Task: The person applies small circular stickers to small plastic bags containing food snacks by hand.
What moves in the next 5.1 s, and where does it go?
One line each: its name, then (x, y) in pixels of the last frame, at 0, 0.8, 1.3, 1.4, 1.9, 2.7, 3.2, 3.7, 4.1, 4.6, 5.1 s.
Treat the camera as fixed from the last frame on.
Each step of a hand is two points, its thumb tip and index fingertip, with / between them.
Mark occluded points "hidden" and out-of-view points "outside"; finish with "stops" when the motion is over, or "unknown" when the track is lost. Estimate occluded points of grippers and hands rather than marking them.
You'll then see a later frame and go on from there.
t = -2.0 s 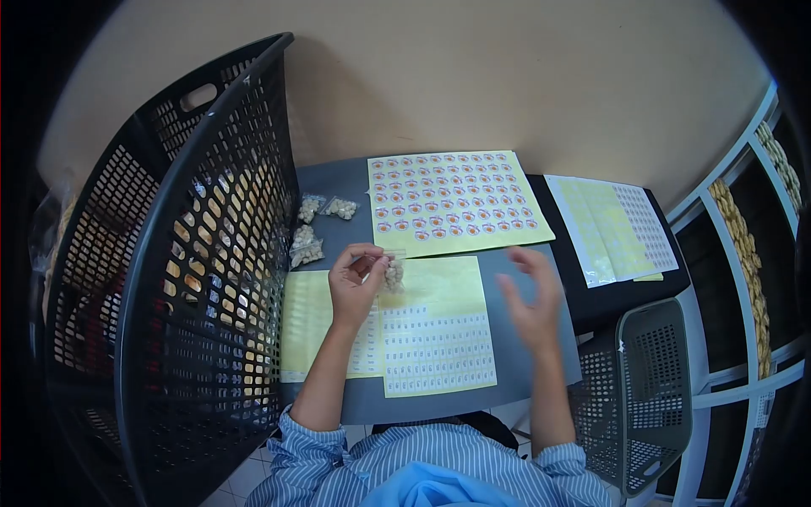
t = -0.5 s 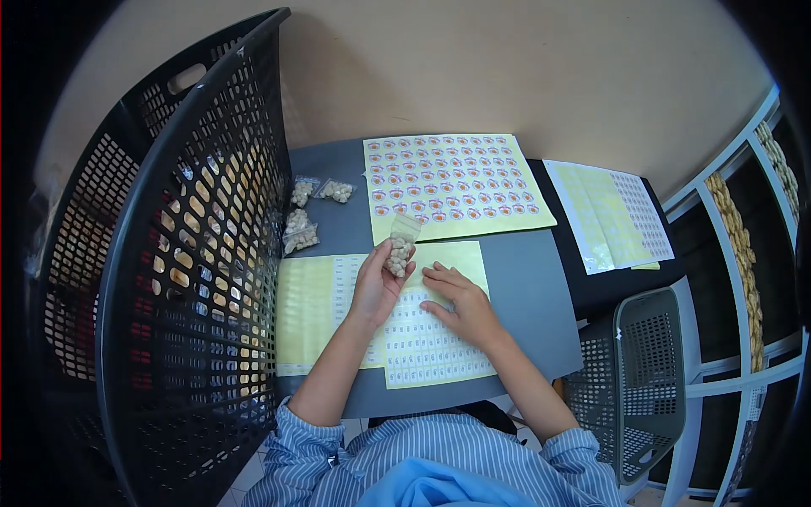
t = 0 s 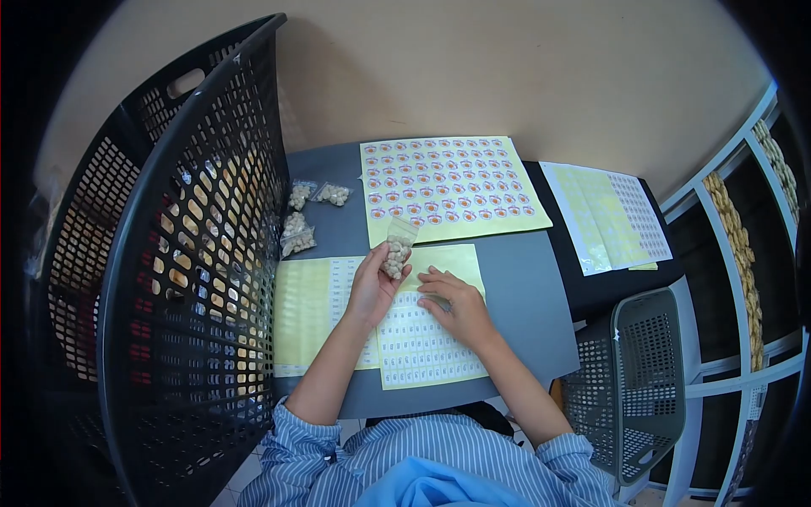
small clear bag of white snacks: (398, 251) (408, 266) (417, 277) (418, 278) (416, 279) (630, 281) hidden hidden hidden hidden hidden
small clear bag of white snacks: (294, 224) (294, 224) (294, 224) (294, 224) (294, 224) (294, 224) (303, 219) (366, 248) (385, 259) (412, 269) (415, 248)
left hand: (381, 245)/(395, 243) (415, 261)/(412, 248) (428, 270)/(425, 259) (429, 271)/(425, 261) (427, 271)/(424, 257) (356, 255)/(339, 224) (322, 244)/(304, 221) (362, 240)/(345, 214) (396, 256)/(387, 235) (401, 257)/(414, 254) (404, 256)/(405, 242)
right hand: (423, 303)/(424, 290) (445, 278)/(447, 275) (441, 279)/(445, 276) (441, 279)/(446, 275) (439, 281)/(454, 246) (637, 292)/(650, 285) (626, 384)/(632, 383) (644, 313)/(656, 311) (428, 264)/(430, 248) (431, 260)/(432, 259) (440, 253)/(435, 249)

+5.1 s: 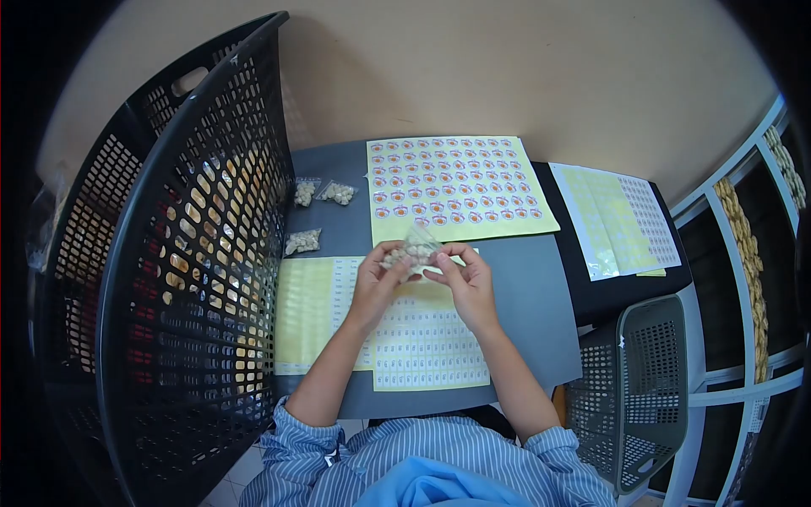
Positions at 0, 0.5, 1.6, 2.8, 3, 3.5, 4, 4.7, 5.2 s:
small clear bag of white snacks: (417, 250) (388, 240) (395, 246) (397, 256) (414, 271) (418, 281) (417, 279) (427, 274) (664, 329)
small white label sticker: hidden hidden (412, 298) (440, 281) (444, 278) (440, 286) (437, 285) hidden hidden
left hand: (405, 258)/(407, 243) (372, 242)/(380, 240) (380, 245)/(386, 244) (397, 253)/(400, 246) (418, 269)/(423, 258) (433, 286)/(434, 271) (432, 285)/(434, 269) (431, 286)/(424, 255) (325, 253)/(311, 230)
right hand: (442, 256)/(437, 252) (413, 309)/(415, 282) (416, 303)/(417, 294) (439, 288)/(442, 284) (449, 281)/(451, 278) (446, 287)/(450, 284) (443, 285)/(446, 281) (456, 276)/(468, 256) (664, 340)/(679, 335)

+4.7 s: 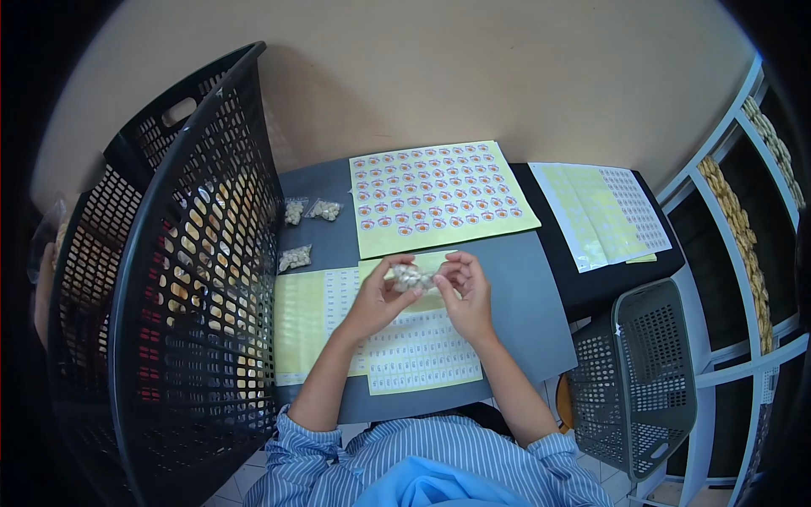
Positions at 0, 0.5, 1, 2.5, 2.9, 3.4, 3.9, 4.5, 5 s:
small clear bag of white snacks: (412, 278) (658, 312) hidden hidden hidden hidden hidden hidden hidden
small clear bag of white snacks: (295, 259) (298, 253) (291, 248) (385, 289) (386, 287) (388, 283) (390, 265) (343, 251) (353, 253)
left hand: (416, 288)/(407, 260) (316, 267)/(302, 246) (298, 252)/(292, 240) (385, 276)/(384, 274) (388, 279)/(385, 280) (384, 279)/(388, 276) (388, 274)/(388, 256) (328, 248)/(338, 245) (341, 250)/(350, 249)
right hand: (439, 277)/(449, 257) (660, 323)/(675, 316) (638, 353)/(645, 350) (402, 278)/(406, 276) (398, 279)/(401, 275) (403, 278)/(404, 274) (413, 263)/(407, 255) (391, 315)/(392, 294) (392, 313)/(391, 301)

